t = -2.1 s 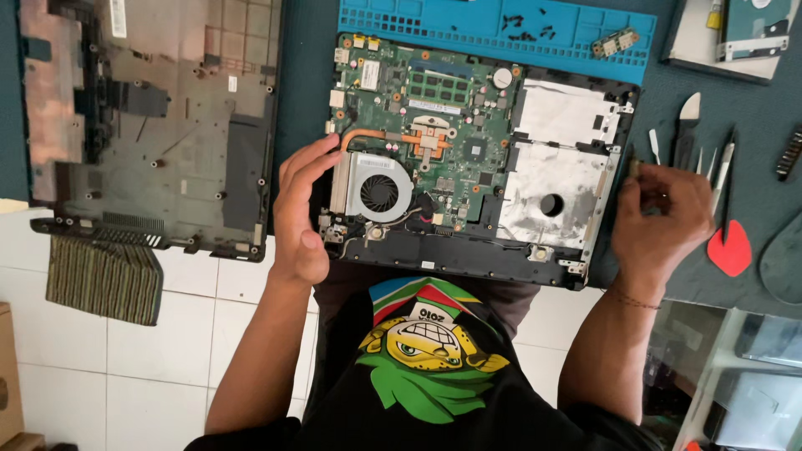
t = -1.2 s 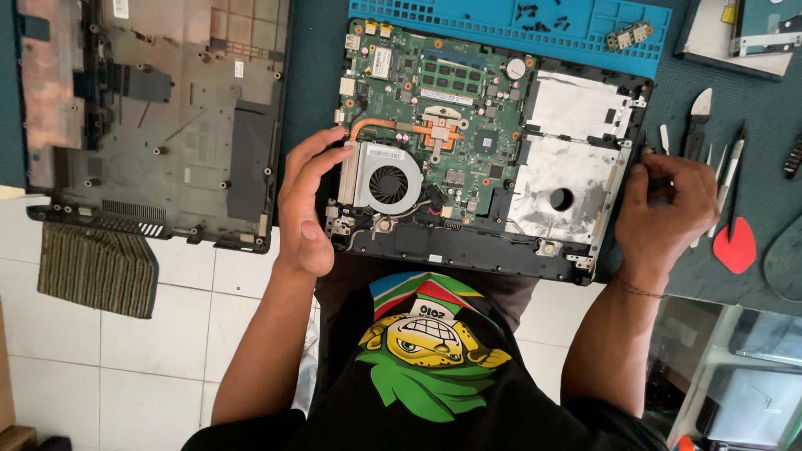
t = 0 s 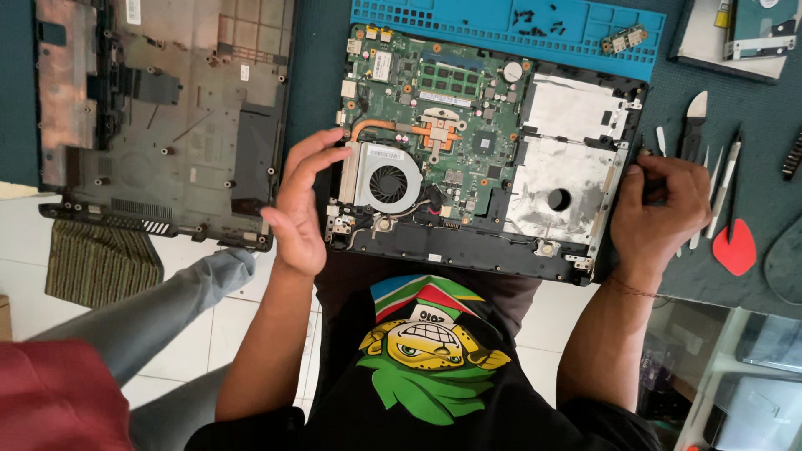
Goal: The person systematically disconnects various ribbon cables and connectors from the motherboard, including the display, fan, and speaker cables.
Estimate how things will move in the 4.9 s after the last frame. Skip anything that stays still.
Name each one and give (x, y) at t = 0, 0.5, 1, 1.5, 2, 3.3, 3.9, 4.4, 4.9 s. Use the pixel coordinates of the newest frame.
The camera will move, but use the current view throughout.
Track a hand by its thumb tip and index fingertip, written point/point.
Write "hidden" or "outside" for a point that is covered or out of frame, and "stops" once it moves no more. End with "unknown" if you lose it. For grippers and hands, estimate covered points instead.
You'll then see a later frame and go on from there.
left hand: (263, 218)/(348, 155) (292, 212)/(354, 150) (408, 208)/(396, 173) (447, 210)/(449, 193) (439, 195)/(440, 189) (445, 209)/(436, 200) (445, 195)/(437, 199) (450, 193)/(443, 198) (444, 197)/(442, 200)
right hand: (644, 171)/(643, 161) (628, 164)/(632, 167) (649, 168)/(652, 171) (639, 177)/(638, 175) (496, 201)/(506, 199) (453, 200)/(457, 202) (459, 200)/(456, 186) (454, 201)/(448, 193) (458, 200)/(450, 194)

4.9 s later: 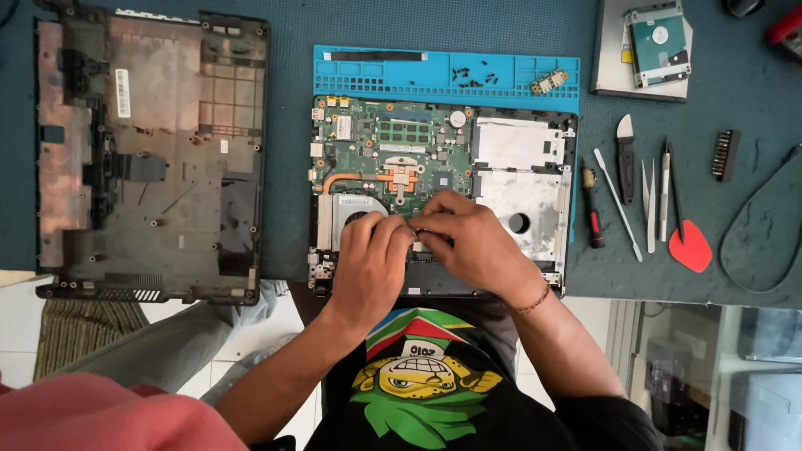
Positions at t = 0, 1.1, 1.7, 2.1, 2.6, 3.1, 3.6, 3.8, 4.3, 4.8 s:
red and black cable with white connector: hidden hidden (415, 236) (413, 237) (409, 240) (405, 242) (405, 243) (408, 246) (407, 246) (401, 244)
left hand: (408, 233)/(407, 236) (411, 236)/(407, 225) (414, 245)/(410, 225) (413, 250)/(409, 234) (415, 245)/(411, 236) (404, 245)/(399, 251) (400, 248)/(411, 240) (418, 255)/(409, 248) (411, 250)/(410, 232) (362, 265)/(357, 245)
right hand: (422, 235)/(414, 230) (432, 233)/(419, 235) (420, 233)/(410, 225) (418, 239)/(413, 238) (421, 233)/(408, 225) (426, 235)/(417, 230) (421, 251)/(418, 239) (421, 255)/(419, 240) (422, 252)/(419, 240) (409, 247)/(406, 222)

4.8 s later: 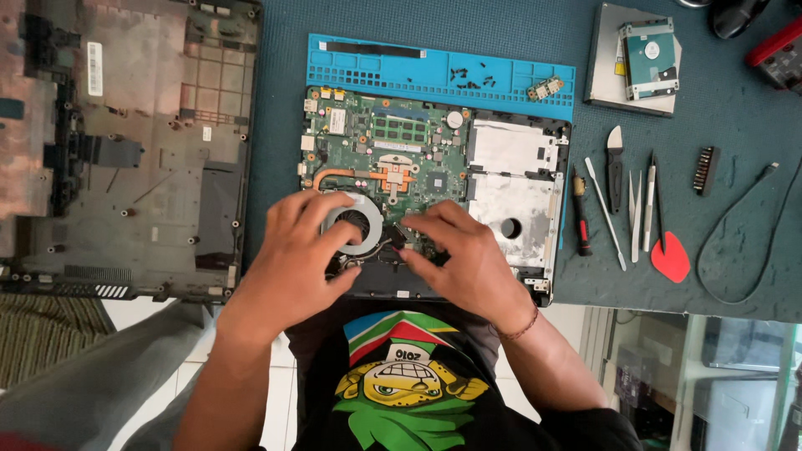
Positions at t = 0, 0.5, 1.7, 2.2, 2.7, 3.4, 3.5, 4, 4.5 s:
red and black cable with white connector: (397, 246) (395, 242) (386, 259) (394, 260) (400, 248) (405, 247) (405, 248) hidden hidden
left hand: (353, 267)/(349, 245) (349, 284)/(344, 251) (367, 261)/(362, 241) (388, 261)/(374, 259) (350, 231)/(341, 201) (402, 253)/(394, 252) (402, 250)/(394, 248) (399, 251)/(399, 242) (406, 253)/(402, 243)
right hand: (404, 250)/(402, 223) (392, 243)/(386, 226) (379, 263)/(373, 251) (395, 273)/(404, 248) (420, 248)/(415, 239) (418, 249)/(414, 246) stops

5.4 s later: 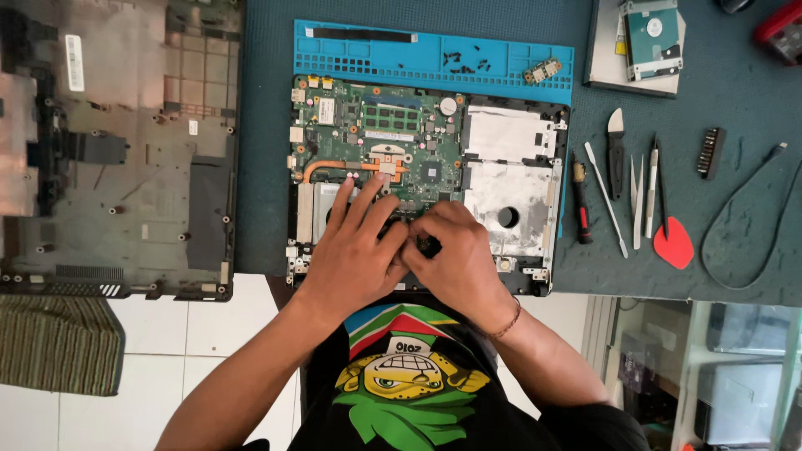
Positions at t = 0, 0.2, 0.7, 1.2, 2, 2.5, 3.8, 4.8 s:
left hand: (403, 243)/(397, 234) (403, 245)/(398, 236) (398, 244)/(398, 235) (394, 250)/(394, 234) (401, 245)/(397, 230) (394, 249)/(395, 229) (314, 235)/(314, 236) (361, 112)/(349, 78)
right hand: (412, 239)/(413, 236) (411, 240)/(414, 238) (412, 240)/(411, 239) (413, 240)/(414, 240) (407, 254)/(412, 236) (407, 254)/(411, 236) (391, 251)/(390, 246) (450, 130)/(451, 131)

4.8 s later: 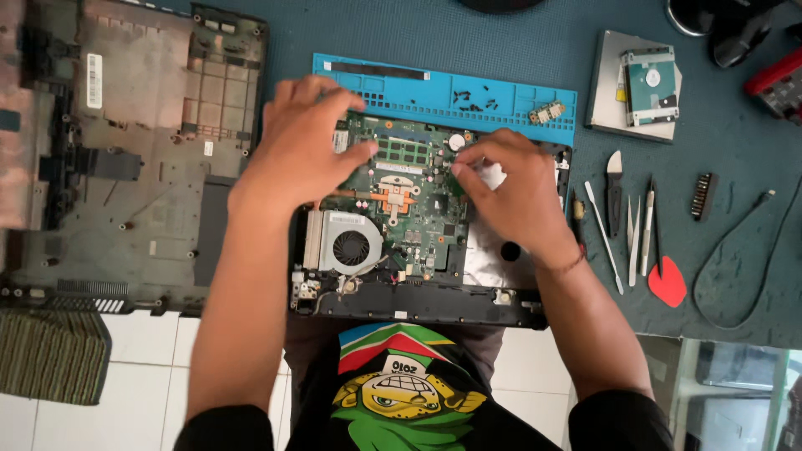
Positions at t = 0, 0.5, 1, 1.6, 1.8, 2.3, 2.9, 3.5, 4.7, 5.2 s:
left hand: (372, 146)/(363, 112) (366, 144)/(361, 116) (364, 129)/(353, 106) (376, 147)/(368, 140) (370, 144)/(365, 143) (367, 145)/(366, 151) (366, 145)/(358, 153) (367, 141)/(365, 148) (374, 146)/(372, 148) (374, 148)/(373, 145)
right hand: (458, 167)/(459, 168) (434, 157)/(439, 151) (433, 153)/(436, 151) (433, 151)/(436, 149) (435, 150)/(434, 151) (434, 151)/(435, 152) (437, 151)/(436, 156) (441, 151)/(435, 154) (434, 149)/(432, 152) (434, 150)/(432, 151)

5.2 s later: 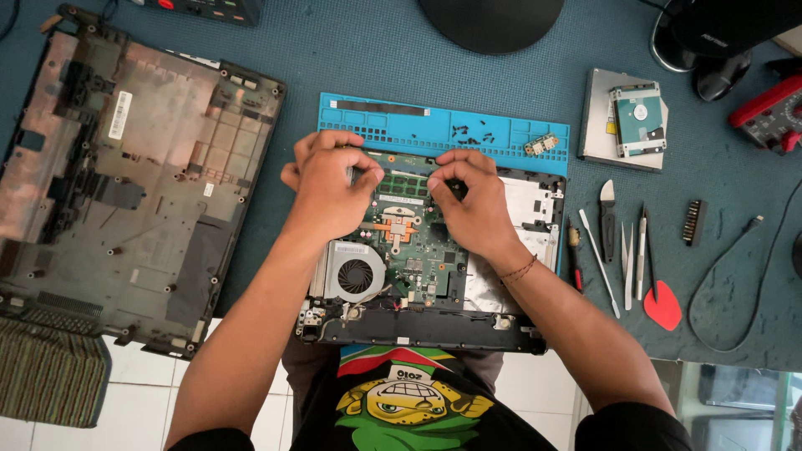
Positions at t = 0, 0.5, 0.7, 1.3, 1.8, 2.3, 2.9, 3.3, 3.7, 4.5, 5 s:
green RAM module: (403, 187) (405, 187) (404, 186) (402, 183) (404, 183) (405, 183) (406, 183) (405, 182) (405, 183) (410, 167) (430, 227)
left hand: (378, 181)/(377, 178) (378, 179)/(378, 176) (379, 178)/(377, 177) (384, 182)/(385, 180) (390, 184)/(391, 182) (392, 183)/(390, 182) (391, 184)/(393, 183) (394, 182)/(395, 183) (392, 182)/(396, 181) (403, 162)/(402, 160) (410, 246)/(412, 246)
right hand: (435, 183)/(433, 184) (436, 182)/(433, 185) (436, 182)/(433, 185) (427, 185)/(425, 185) (424, 188)/(424, 184) (423, 184)/(424, 183) (422, 183)/(425, 183) (422, 182)/(425, 182) (423, 182)/(425, 183) (433, 163)/(430, 162) (444, 240)/(438, 233)

